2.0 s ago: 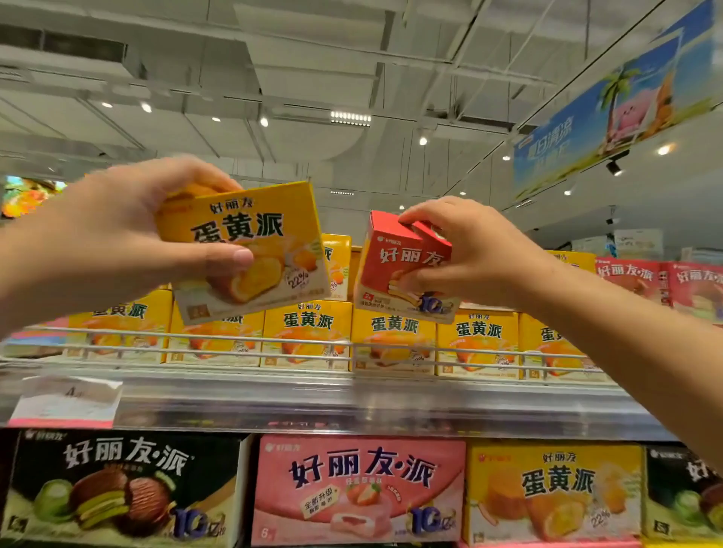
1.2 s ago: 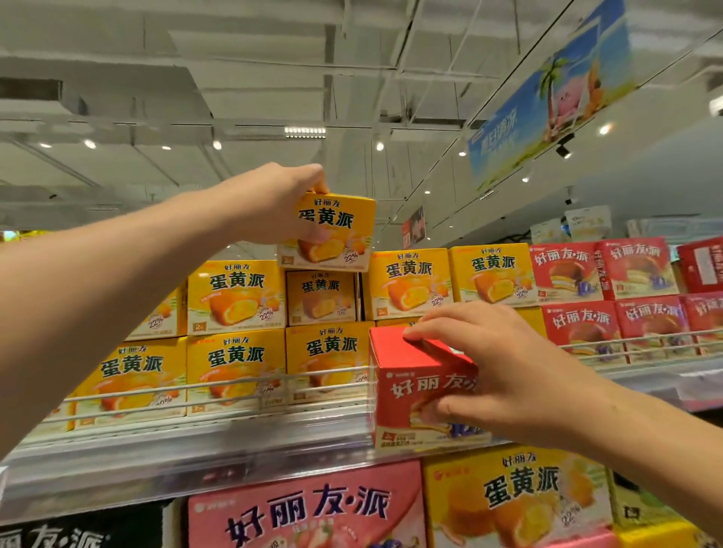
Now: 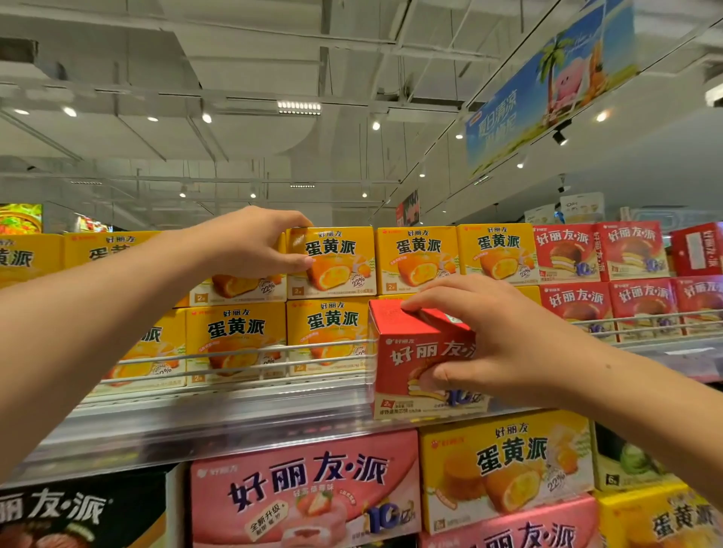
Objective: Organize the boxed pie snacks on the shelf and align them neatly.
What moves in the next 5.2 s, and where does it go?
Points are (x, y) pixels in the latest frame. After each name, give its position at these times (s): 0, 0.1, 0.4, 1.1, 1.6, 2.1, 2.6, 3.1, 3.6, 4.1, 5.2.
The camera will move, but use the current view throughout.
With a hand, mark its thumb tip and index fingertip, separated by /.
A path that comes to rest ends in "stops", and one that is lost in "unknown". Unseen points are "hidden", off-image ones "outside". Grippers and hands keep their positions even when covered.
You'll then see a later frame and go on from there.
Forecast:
small red chocolate pie box: (427, 359) (426, 360) (532, 395) outside outside outside (704, 234) (689, 247) stops
left hand: (316, 260)/(315, 227) (315, 262)/(314, 221) (421, 304)/(425, 282) (657, 393)/(614, 335) (713, 356)/(660, 307) (716, 338)/(669, 320) (701, 331)/(668, 313) (694, 333)/(662, 312) (696, 333)/(659, 314) (698, 335)/(662, 313) (637, 452)/(590, 402)
right hand: (417, 378)/(393, 298) (418, 377)/(393, 301) (533, 420)/(507, 329) outside outside outside/(719, 158) (684, 237)/(660, 209) (666, 248)/(650, 233) (670, 247)/(652, 232) outside outside/(703, 333)

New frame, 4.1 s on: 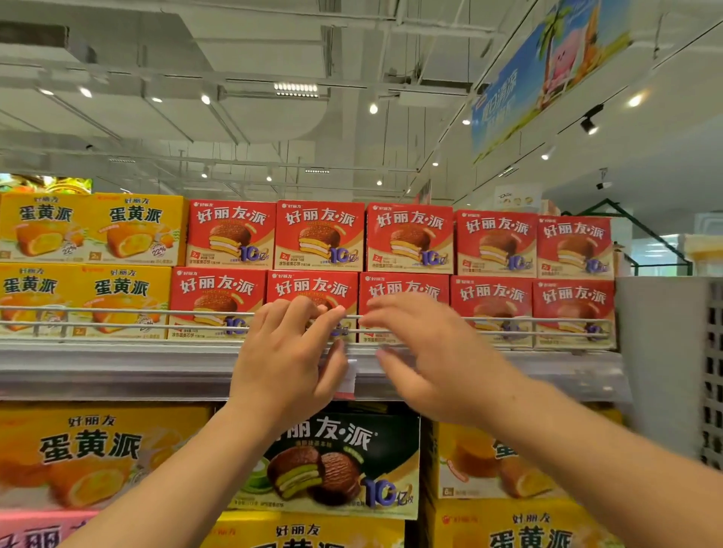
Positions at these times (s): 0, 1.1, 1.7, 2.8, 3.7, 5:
dark green matcha pie box: (328, 463) (328, 463) (348, 450) outside outside outside
large yellow custard pie box: (90, 458) (90, 458) (90, 458) (90, 458) (101, 443) (325, 443)
left hand: (340, 341)/(333, 313) (255, 468)/(240, 406) (230, 503)/(226, 442) outside outside outside
right hand: (377, 353)/(357, 315) (382, 390)/(375, 342) (349, 519)/(415, 425) outside (94, 462)/(146, 397) (327, 456)/(344, 398)

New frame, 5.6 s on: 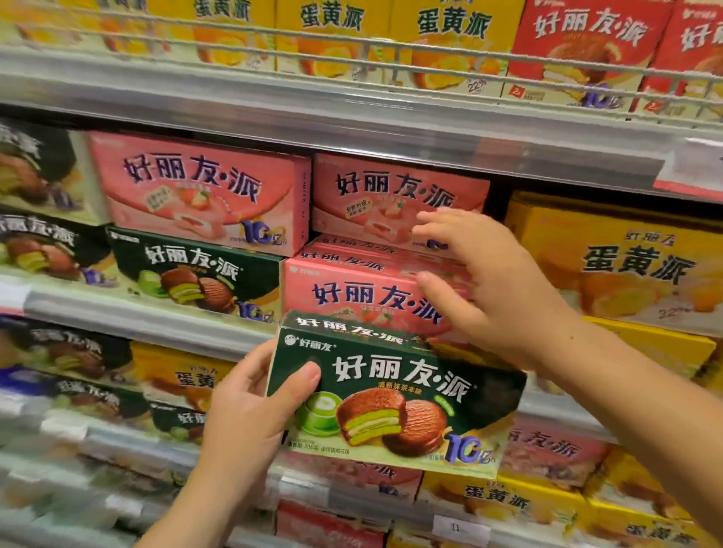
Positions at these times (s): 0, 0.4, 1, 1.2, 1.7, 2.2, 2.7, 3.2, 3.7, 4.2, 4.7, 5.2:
dark green matcha pie box: (395, 398) (174, 352) (130, 332) (143, 332) (155, 350) (254, 365) (321, 369) (310, 370) (154, 307) (153, 204) (175, 191) (190, 190)
pink strawberry pie box: (198, 194) (198, 194) (204, 192) (203, 192) (207, 196) (355, 220) (396, 224) stops
left hand: (322, 374)/(309, 343) (83, 331)/(102, 306) (44, 306)/(84, 283) (63, 309)/(96, 286) (84, 326)/(118, 298) (184, 337)/(197, 307) (237, 351)/(242, 321) (234, 346)/(230, 316) (54, 301)/(87, 242) (35, 176)/(28, 118) (62, 171)/(69, 120) (67, 170)/(61, 116)
right hand: (422, 277)/(412, 233) (248, 217)/(271, 169) (212, 204)/(251, 167) (218, 204)/(248, 174) (225, 213)/(252, 153) (372, 234)/(411, 172) (428, 230)/(452, 200) (374, 304)/(377, 253) (191, 325)/(214, 252) (199, 221)/(198, 153) (205, 185)/(212, 131) (218, 187)/(231, 141)

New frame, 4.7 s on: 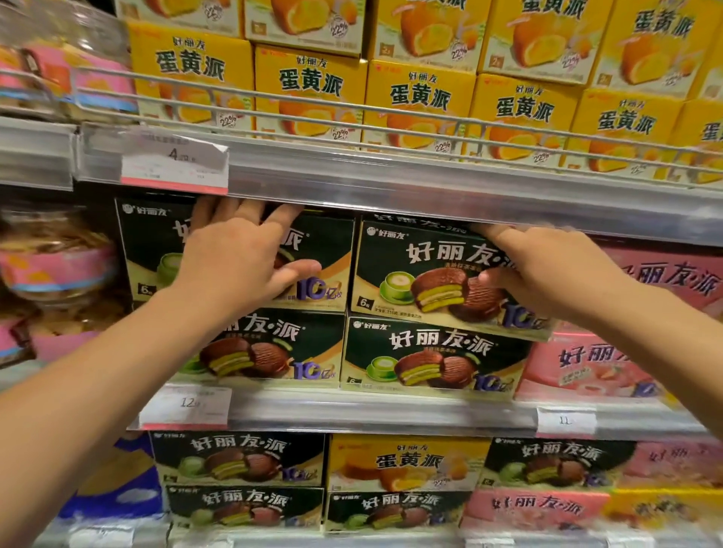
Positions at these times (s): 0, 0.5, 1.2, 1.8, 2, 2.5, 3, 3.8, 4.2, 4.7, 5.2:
pink strawberry pie box: (661, 282) (661, 282) (661, 282) (625, 288) (624, 288) (618, 283) stops
large yellow custard pie box: (407, 462) (407, 462) (407, 462) (407, 462) (407, 462) (407, 462) (407, 462) (407, 462) (407, 462) (403, 457) (408, 492)
left hand: (322, 265)/(293, 204) (316, 262)/(285, 200) (497, 312)/(510, 250) (475, 295)/(486, 231) (478, 293)/(491, 230) (510, 311)/(513, 251) (508, 314)/(519, 257) (421, 499)/(433, 426) (368, 519)/(366, 456) (345, 482)/(349, 443) (348, 530)/(353, 484)
right hand: (476, 268)/(470, 214) (471, 266)/(473, 219) (661, 303)/(678, 255) (641, 270)/(640, 248) (643, 277)/(643, 246) outside outside (535, 478)/(522, 417) (475, 521)/(459, 469) (461, 489)/(461, 461) (469, 525)/(466, 476)

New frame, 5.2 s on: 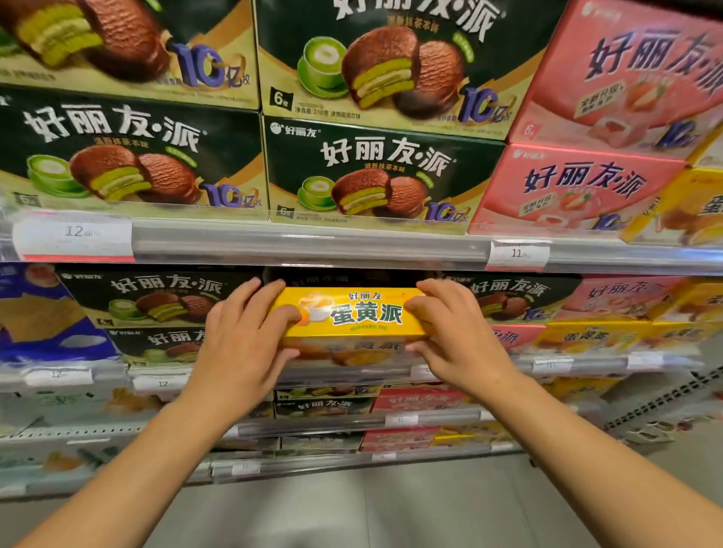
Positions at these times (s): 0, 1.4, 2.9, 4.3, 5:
large yellow custard pie box: (350, 322) (616, 405) (483, 394) outside outside
dark green matcha pie box: (508, 296) (498, 297) (344, 295) (418, 298) (418, 298)
left hand: (290, 355)/(292, 316) (516, 308)/(524, 262) (349, 311)/(358, 269) (699, 428)/(660, 389) (690, 331)/(668, 303)
right hand: (408, 347)/(410, 307) (655, 414)/(636, 371) (515, 394)/(506, 343) outside outside

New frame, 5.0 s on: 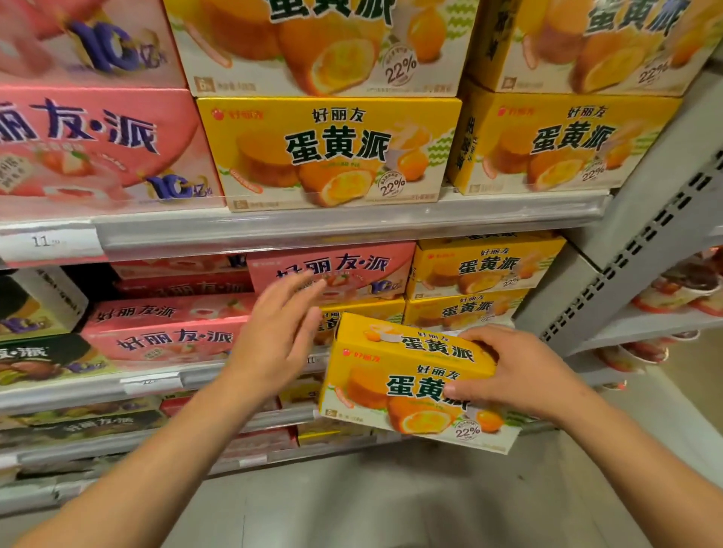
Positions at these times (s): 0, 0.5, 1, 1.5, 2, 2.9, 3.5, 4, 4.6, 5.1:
large yellow custard pie box: (420, 384) (458, 366) (475, 375) (366, 419) (204, 474) (229, 459) (296, 410) (325, 289) (328, 279) (334, 278)
pink strawberry pie box: (333, 272) (330, 274) (320, 283) (210, 333) (143, 297) (142, 295) stops
left hand: (330, 318)/(331, 283) (360, 281)/(334, 259) (323, 310)/(323, 269) (207, 374)/(210, 312) (119, 327)/(136, 277) (161, 300)/(147, 248) (247, 422)/(223, 363) (273, 324)/(253, 276) (278, 339)/(271, 323) (283, 332)/(273, 309)
right hand: (444, 394)/(448, 340) (484, 375)/(474, 324) (500, 383)/(483, 325) (393, 431)/(388, 357) (211, 508)/(267, 403) (232, 484)/(289, 389) (310, 439)/(352, 354) (387, 306)/(384, 252) (382, 266)/(387, 259) (394, 266)/(405, 271)

